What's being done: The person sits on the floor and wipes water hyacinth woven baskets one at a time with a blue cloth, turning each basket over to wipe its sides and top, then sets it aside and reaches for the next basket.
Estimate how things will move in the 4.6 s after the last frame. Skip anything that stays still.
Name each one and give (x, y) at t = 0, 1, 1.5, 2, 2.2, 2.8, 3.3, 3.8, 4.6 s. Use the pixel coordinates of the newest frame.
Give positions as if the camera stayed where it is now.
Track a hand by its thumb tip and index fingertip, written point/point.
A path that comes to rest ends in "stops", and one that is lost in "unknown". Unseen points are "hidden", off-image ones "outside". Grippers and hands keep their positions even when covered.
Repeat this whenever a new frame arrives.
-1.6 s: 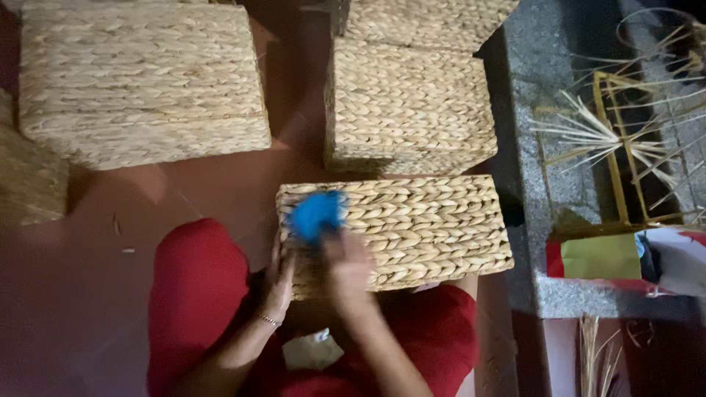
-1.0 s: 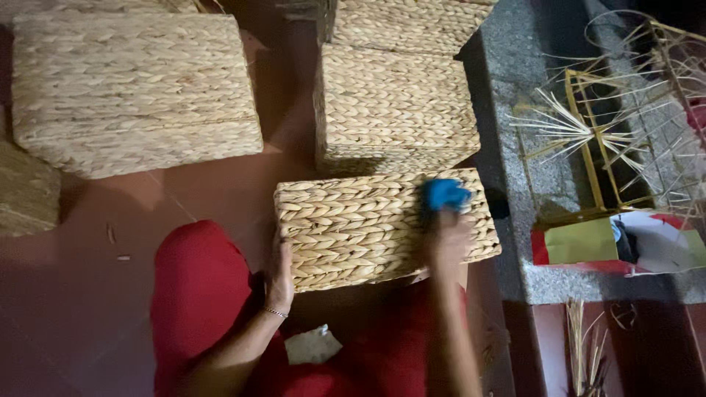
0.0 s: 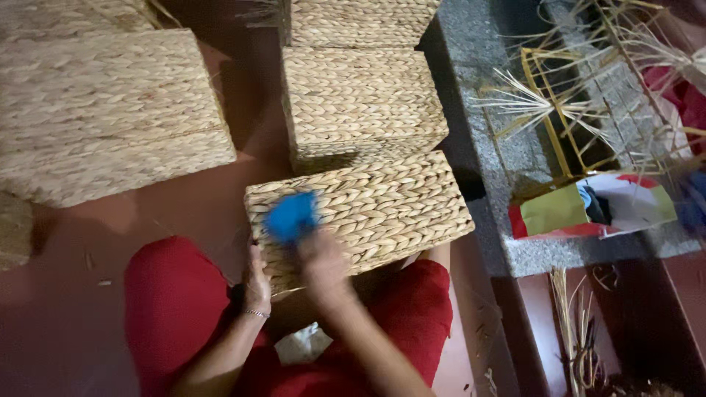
woven water hyacinth basket: (360, 221) (362, 222) (351, 227) (351, 226) (349, 229) (350, 227) (349, 230) (351, 227) (342, 227)
blue cloth: (291, 218) (232, 243) (458, 197) (255, 275) (366, 227) (241, 265) (448, 193) (253, 276) (271, 279)
left hand: (257, 243)/(264, 233) (255, 249)/(260, 233) (253, 250)/(257, 233) (244, 257)/(258, 251) (240, 255)/(256, 253) (241, 252)/(259, 246) (244, 255)/(260, 250) (242, 257)/(257, 250) (242, 261)/(257, 256)
right hand: (326, 249)/(317, 227) (266, 265)/(248, 245) (446, 220)/(455, 205) (295, 303)/(284, 282) (390, 253)/(383, 235) (269, 298)/(257, 277) (446, 214)/(454, 201) (284, 302)/(274, 280) (292, 313)/(284, 288)

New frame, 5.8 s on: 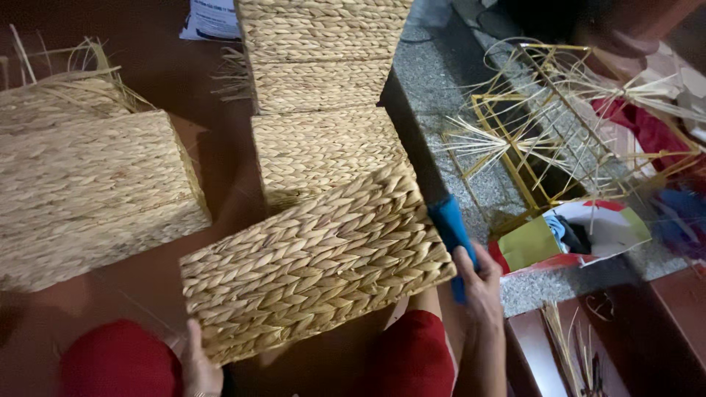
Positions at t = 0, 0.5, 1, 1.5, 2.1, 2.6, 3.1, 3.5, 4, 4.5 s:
woven water hyacinth basket: (318, 268) (328, 270) (285, 284) (311, 276) (311, 287) (299, 286) (315, 261) (320, 253) (327, 263) (357, 254)
blue cloth: (452, 237) (322, 294) (347, 219) (173, 346) (242, 288) (384, 213) (401, 185) (302, 231) (452, 192) (433, 199)
left hand: (194, 319)/(197, 310) (184, 264)/(211, 244) (228, 233)/(237, 239) (238, 221)/(240, 241) (228, 224)/(233, 238) (242, 224)/(245, 231) (276, 198)/(271, 199) (267, 181)/(269, 192) (269, 195)/(279, 200) (309, 202)/(313, 208)
right hand: (459, 251)/(453, 243) (340, 335)/(336, 298) (370, 245)/(370, 222) (228, 374)/(198, 351) (285, 312)/(276, 288) (388, 245)/(393, 221) (407, 210)/(414, 195) (335, 268)/(325, 238) (451, 207)/(462, 196) (439, 231)/(439, 210)

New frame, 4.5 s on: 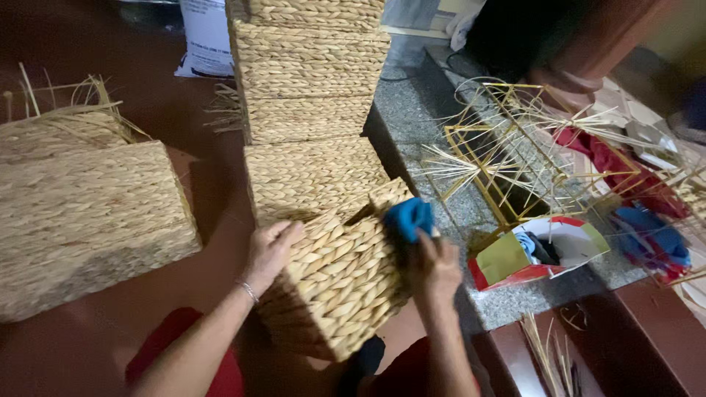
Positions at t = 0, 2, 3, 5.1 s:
woven water hyacinth basket: (342, 273) (333, 287) (327, 283) (330, 275)
blue cloth: (409, 222) (384, 217) (407, 214) (379, 224)
left hand: (297, 226)/(300, 232) (278, 233)/(277, 248) (271, 234)/(272, 239) (279, 224)/(282, 230)
right hand: (416, 250)/(415, 230) (403, 244)/(397, 227) (409, 244)/(412, 224) (402, 255)/(397, 236)

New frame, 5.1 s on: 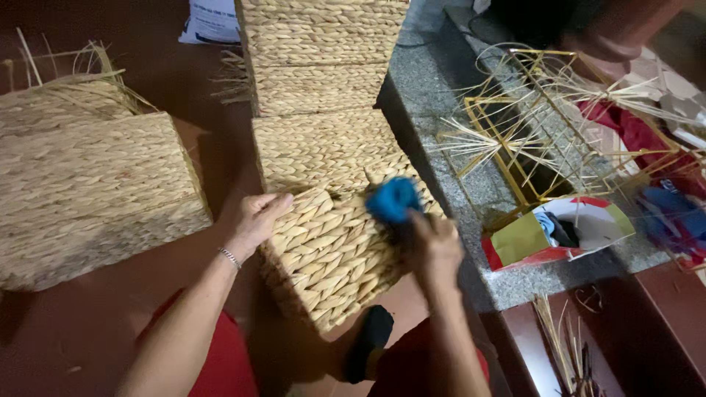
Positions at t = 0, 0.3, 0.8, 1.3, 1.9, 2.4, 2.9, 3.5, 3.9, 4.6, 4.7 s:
woven water hyacinth basket: (342, 254) (339, 252) (279, 253) (264, 253) (285, 279) (373, 281) (366, 276) (370, 255) (362, 274) (353, 277) (353, 277)
blue cloth: (394, 202) (450, 211) (382, 228) (346, 246) (408, 245) (427, 238) (363, 247) (298, 296) (436, 218) (409, 212) (429, 211)
left hand: (290, 201)/(293, 207) (269, 205)/(273, 212) (258, 165)/(244, 179) (325, 154)/(312, 160) (313, 191)/(299, 201) (299, 246)/(302, 255) (290, 252)/(280, 268) (298, 236)/(292, 248) (303, 240)/(293, 256) (289, 246)/(279, 262) (290, 245)/(279, 261)
right hand: (417, 235)/(413, 215) (452, 217)/(455, 210) (389, 240)/(386, 236) (357, 269)/(354, 257) (411, 255)/(414, 249) (424, 259)/(434, 245) (399, 271)/(384, 249) (334, 329)/(317, 301) (439, 237)/(444, 221) (425, 241)/(421, 219) (431, 235)/(433, 217)

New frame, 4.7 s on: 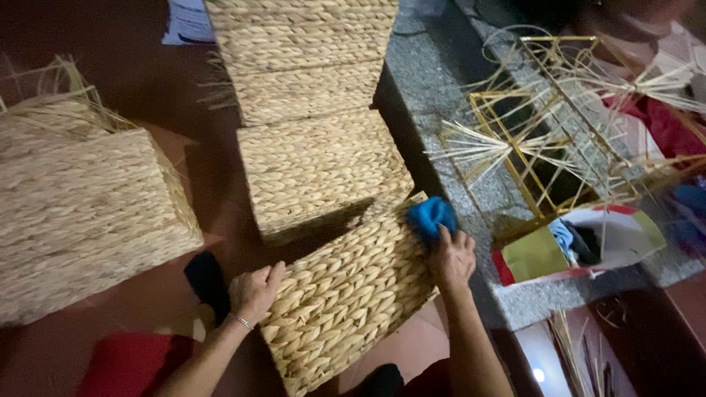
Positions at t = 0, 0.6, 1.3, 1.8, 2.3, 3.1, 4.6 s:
woven water hyacinth basket: (351, 296) (365, 281) (366, 283) (357, 287) (361, 286) (364, 279) (368, 269)
blue cloth: (432, 221) (293, 311) (272, 340) (429, 237) (355, 264) (347, 270) (275, 336)
right hand: (435, 246)/(437, 227) (346, 317)/(329, 300) (316, 370)/(303, 345) (434, 265)/(433, 250) (397, 279)/(393, 268) (389, 292)/(374, 277) (330, 358)/(311, 335)

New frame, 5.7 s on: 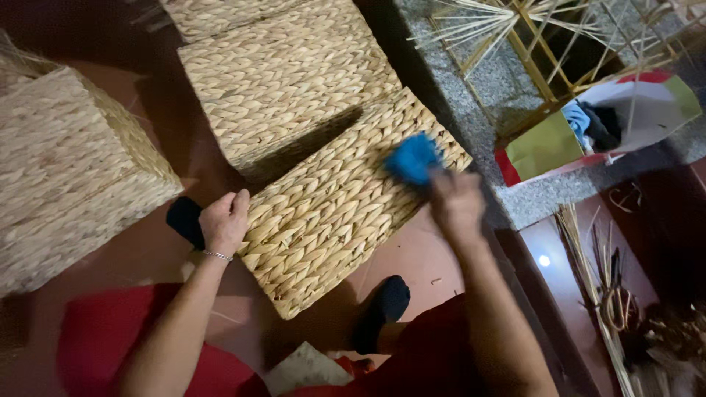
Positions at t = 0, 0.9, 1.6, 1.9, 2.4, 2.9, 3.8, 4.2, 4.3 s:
woven water hyacinth basket: (342, 204) (333, 208) (364, 225) (363, 204) (315, 229) (303, 211) (302, 225) (302, 195) (301, 192)
blue cloth: (414, 161) (469, 153) (515, 173) (405, 218) (412, 111) (218, 231) (355, 95) (199, 280) (197, 299)
left hand: (245, 191)/(238, 205) (320, 142)/(311, 153) (311, 168)/(310, 180) (269, 183)/(280, 178) (226, 199)/(242, 209) (189, 194)/(212, 204) (210, 193)/(229, 200) (190, 181)/(213, 184) (189, 181)/(211, 184)
right hand: (440, 194)/(428, 172) (470, 184)/(476, 164) (520, 203)/(530, 180) (432, 272)/(423, 236) (422, 154)/(417, 125) (301, 239)/(267, 226) (378, 135)/(370, 113) (275, 285)/(250, 269) (273, 303)/(244, 287)

